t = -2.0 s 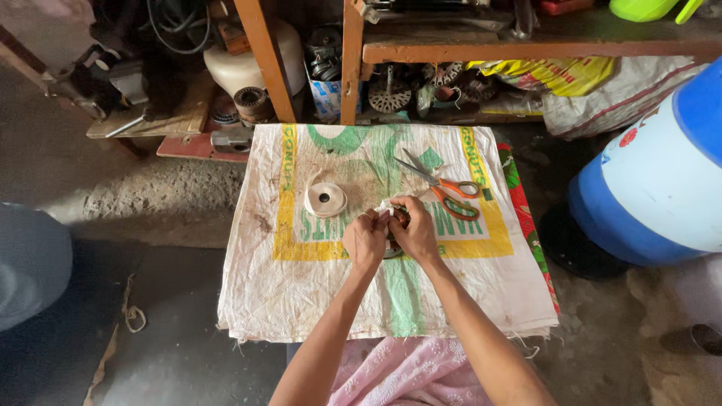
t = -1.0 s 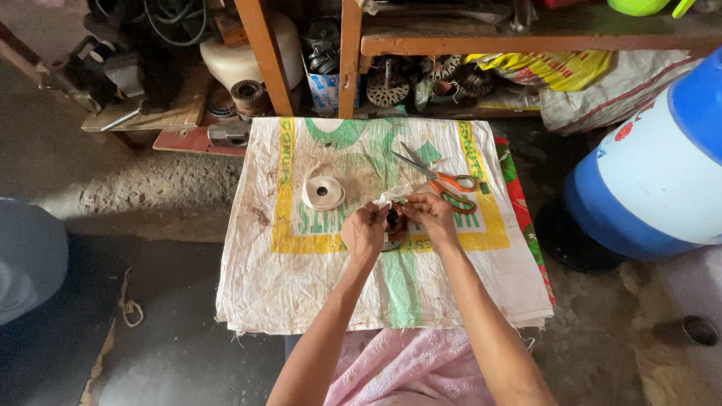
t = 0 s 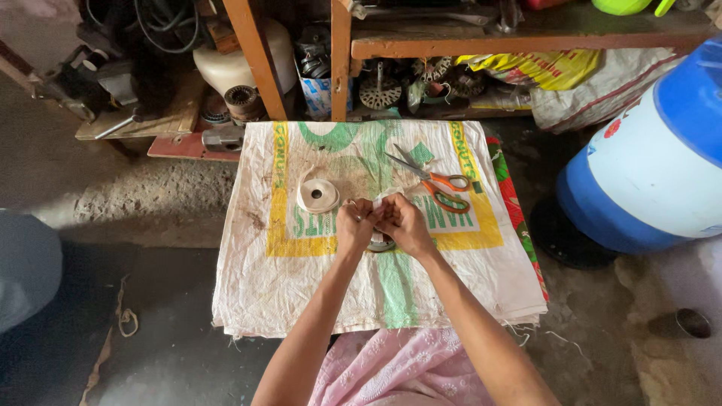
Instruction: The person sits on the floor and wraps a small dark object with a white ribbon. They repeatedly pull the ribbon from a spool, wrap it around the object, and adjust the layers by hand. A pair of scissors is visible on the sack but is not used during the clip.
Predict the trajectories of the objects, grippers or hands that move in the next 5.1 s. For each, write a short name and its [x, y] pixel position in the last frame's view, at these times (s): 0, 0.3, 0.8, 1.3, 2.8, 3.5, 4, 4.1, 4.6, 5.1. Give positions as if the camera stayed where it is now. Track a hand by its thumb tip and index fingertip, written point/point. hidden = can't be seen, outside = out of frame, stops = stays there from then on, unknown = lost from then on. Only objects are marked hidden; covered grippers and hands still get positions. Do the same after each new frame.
left hand: [379, 210]/[369, 214] [376, 204]/[372, 207] [381, 200]/[378, 203] [382, 250]/[367, 222] [373, 244]/[375, 228] [374, 244]/[379, 230] [372, 243]/[376, 233] [371, 243]/[376, 233] [379, 232]/[376, 226] [384, 228]/[381, 217]
right hand: [377, 222]/[380, 207] [377, 221]/[376, 208] [374, 225]/[376, 221] [372, 210]/[374, 213] [379, 206]/[382, 218] [380, 202]/[381, 213] [382, 203]/[383, 212] [383, 203]/[383, 213] [381, 208]/[384, 218] [385, 216]/[384, 217]

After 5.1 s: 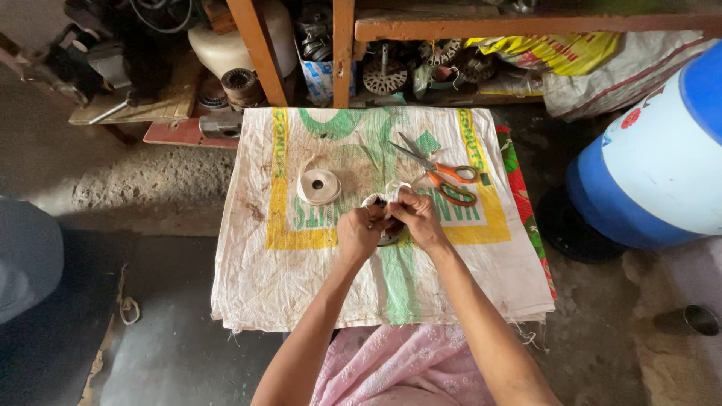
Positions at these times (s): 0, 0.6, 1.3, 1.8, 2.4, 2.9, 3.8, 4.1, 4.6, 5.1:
white ribbon strip: [393, 194] [391, 196] [413, 221] [413, 250] [404, 254] [404, 259] [426, 251] [431, 266] [407, 260] [386, 237]
left hand: [388, 220]/[385, 209] [388, 222]/[383, 214] [375, 219]/[376, 214] stops
right hand: [389, 208]/[388, 209] [388, 209]/[385, 210] [447, 224]/[437, 224] [451, 231]/[452, 240] [444, 255]/[447, 267] [438, 241]/[443, 238] [481, 241]/[478, 243] [489, 237]/[486, 238] [434, 254]/[430, 260] [389, 277]/[387, 286]

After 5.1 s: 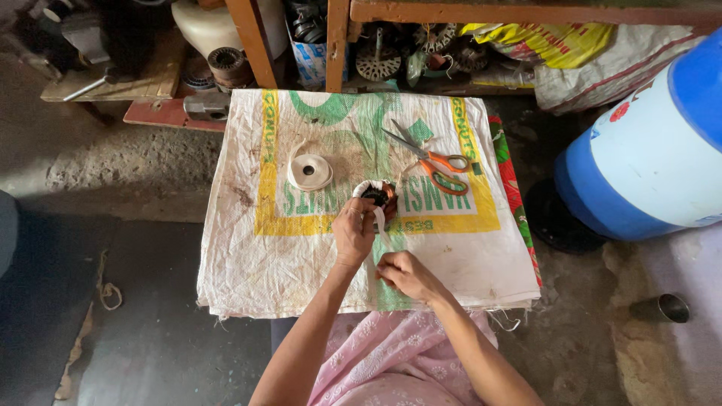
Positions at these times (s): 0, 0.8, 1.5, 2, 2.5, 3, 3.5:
white ribbon strip: [380, 229] [373, 250] [371, 250] [384, 246] [392, 244] [391, 242] [366, 256]
right hand: [382, 270]/[380, 278] [380, 265]/[369, 268] [387, 254]/[387, 258] [397, 198]/[387, 198] [393, 194]/[392, 203] [414, 228]/[405, 235] [385, 253]/[381, 262]

